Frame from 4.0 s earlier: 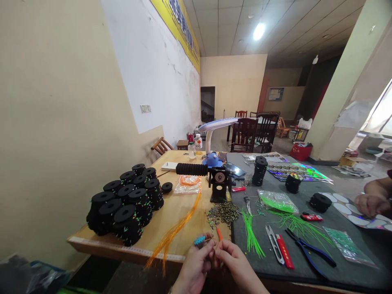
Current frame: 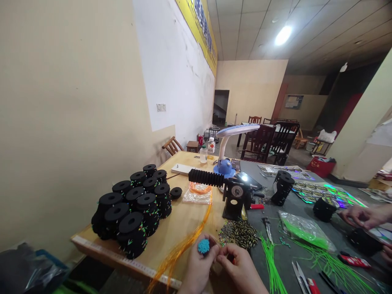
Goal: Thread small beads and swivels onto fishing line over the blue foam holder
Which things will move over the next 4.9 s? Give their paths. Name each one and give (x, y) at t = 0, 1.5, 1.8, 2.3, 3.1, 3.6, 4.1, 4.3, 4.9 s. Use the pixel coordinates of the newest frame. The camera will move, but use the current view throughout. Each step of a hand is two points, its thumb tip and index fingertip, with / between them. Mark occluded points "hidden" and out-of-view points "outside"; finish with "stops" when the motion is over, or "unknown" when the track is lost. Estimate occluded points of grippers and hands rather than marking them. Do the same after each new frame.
blue foam holder: (203, 246) (210, 252) (207, 246) (208, 249) (208, 248) (217, 263) (216, 263) (222, 273) (223, 280)
left hand: (219, 245)/(215, 246) (225, 251)/(220, 252) (222, 245)/(218, 247) (224, 248)/(218, 249) (221, 248)/(217, 249) (227, 269)/(226, 267) (232, 263)/(229, 259) (236, 267)/(235, 269) (237, 278)/(235, 284)
right hand: (219, 256)/(219, 262) (224, 261)/(220, 262) (225, 261)/(222, 261) (222, 257)/(221, 261) (221, 258)/(220, 262) (226, 230)/(224, 237) (234, 247)/(230, 249) (238, 259)/(232, 259) (247, 283)/(239, 257)

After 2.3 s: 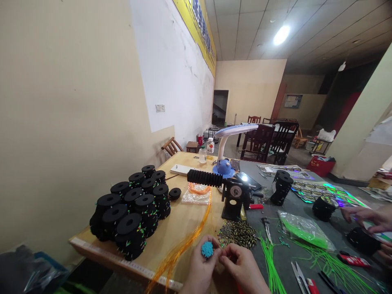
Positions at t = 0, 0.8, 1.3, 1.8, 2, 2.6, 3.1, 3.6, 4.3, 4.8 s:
blue foam holder: (207, 249) (207, 249) (215, 263) (215, 263) (221, 274) (222, 280) (222, 281) (222, 278) stops
long red lighter: (312, 287) (312, 287) (312, 287) (312, 287) (312, 287) (312, 287) (312, 287) (312, 287) outside (319, 283)
left hand: (222, 248)/(217, 249) (220, 248)/(216, 250) (226, 269)/(225, 267) (231, 263)/(228, 259) (235, 267)/(234, 269) (236, 279)/(234, 284) (236, 279)/(235, 284) (235, 277)/(235, 283) (234, 279)/(229, 284) (232, 278)/(231, 285)
right hand: (221, 257)/(220, 261) (220, 258)/(219, 262) (224, 230)/(223, 237) (232, 247)/(228, 249) (236, 260)/(231, 259) (245, 283)/(237, 257) (245, 284)/(236, 260) (244, 284)/(235, 260) outside (309, 284)/(305, 275)

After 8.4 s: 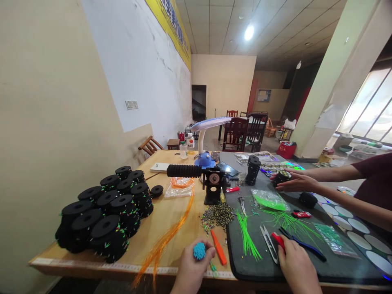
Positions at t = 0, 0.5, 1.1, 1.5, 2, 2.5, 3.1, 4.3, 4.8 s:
blue foam holder: (199, 251) (196, 248) (200, 244) (202, 244) (199, 242) (199, 242) (200, 242) (199, 243) (196, 243)
long red lighter: (279, 240) (287, 248) stops
left hand: (215, 247)/(211, 253) (215, 246)/(208, 253) (207, 253)/(208, 255) (211, 249)/(209, 255) (210, 241)/(208, 250) (209, 240)/(209, 251) (212, 242)/(211, 252) (211, 243)/(207, 252) (209, 239)/(208, 241)
right hand: (279, 242)/(276, 237) (214, 243)/(212, 248) (207, 241)/(209, 249) (208, 241)/(211, 248) (213, 246)/(215, 242) (209, 249)/(211, 244) (211, 247)/(213, 241) (211, 245)/(213, 241) (212, 241)/(209, 243)

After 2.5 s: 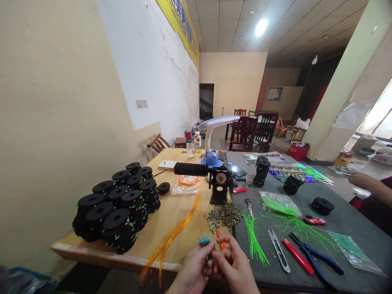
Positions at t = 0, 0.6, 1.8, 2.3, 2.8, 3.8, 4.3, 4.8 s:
blue foam holder: (205, 242) (206, 242) (205, 243) (201, 243) (196, 229) (196, 213) (195, 205) (199, 215)
left hand: (215, 241)/(214, 252) (217, 243)/(216, 253) (216, 244)/(212, 253) (215, 240)/(214, 242) (208, 219)/(209, 227) (211, 211)/(207, 215) (209, 202)/(204, 207) (215, 212)/(211, 216)
right hand: (215, 251)/(216, 245) (216, 248)/(218, 242) (217, 247)/(218, 242) (218, 243)/(214, 243) (210, 254)/(215, 263) (212, 224)/(212, 232) (212, 225)/(213, 233) (215, 227)/(213, 228)

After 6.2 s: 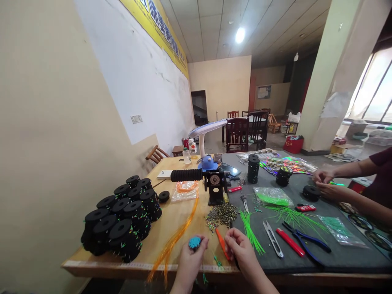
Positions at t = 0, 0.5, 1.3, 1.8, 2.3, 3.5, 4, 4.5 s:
blue foam holder: (194, 243) (219, 218) (256, 206) (246, 199) (206, 229) (206, 235) (202, 235) (205, 239)
left hand: (208, 237)/(206, 242) (229, 222)/(228, 223) (258, 213)/(255, 211) (253, 206)/(251, 206) (216, 226)/(215, 234) (217, 231)/(216, 238) (213, 228)/(212, 236) (217, 235)/(218, 235)

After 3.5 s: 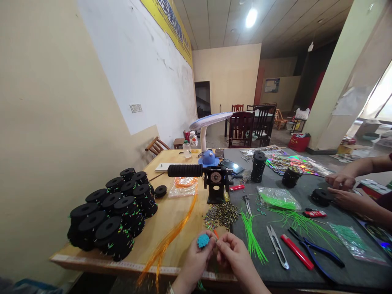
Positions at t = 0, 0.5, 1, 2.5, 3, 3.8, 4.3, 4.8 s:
blue foam holder: (203, 240) (198, 240) (201, 245) (203, 248) (202, 245) (208, 253) (198, 245) (203, 251)
left hand: (216, 237)/(214, 243) (212, 233)/(210, 241) (216, 242)/(216, 241) (217, 244)/(216, 244) (217, 242)/(213, 246) (218, 248)/(222, 244) (215, 246)/(212, 237) (216, 250)/(216, 249)
right hand: (216, 239)/(219, 247) (221, 238)/(218, 238) (221, 233)/(222, 242) (218, 244)/(223, 254) (218, 246)/(222, 254) (218, 238)/(224, 248) (215, 244)/(221, 251) (219, 244)/(223, 255)

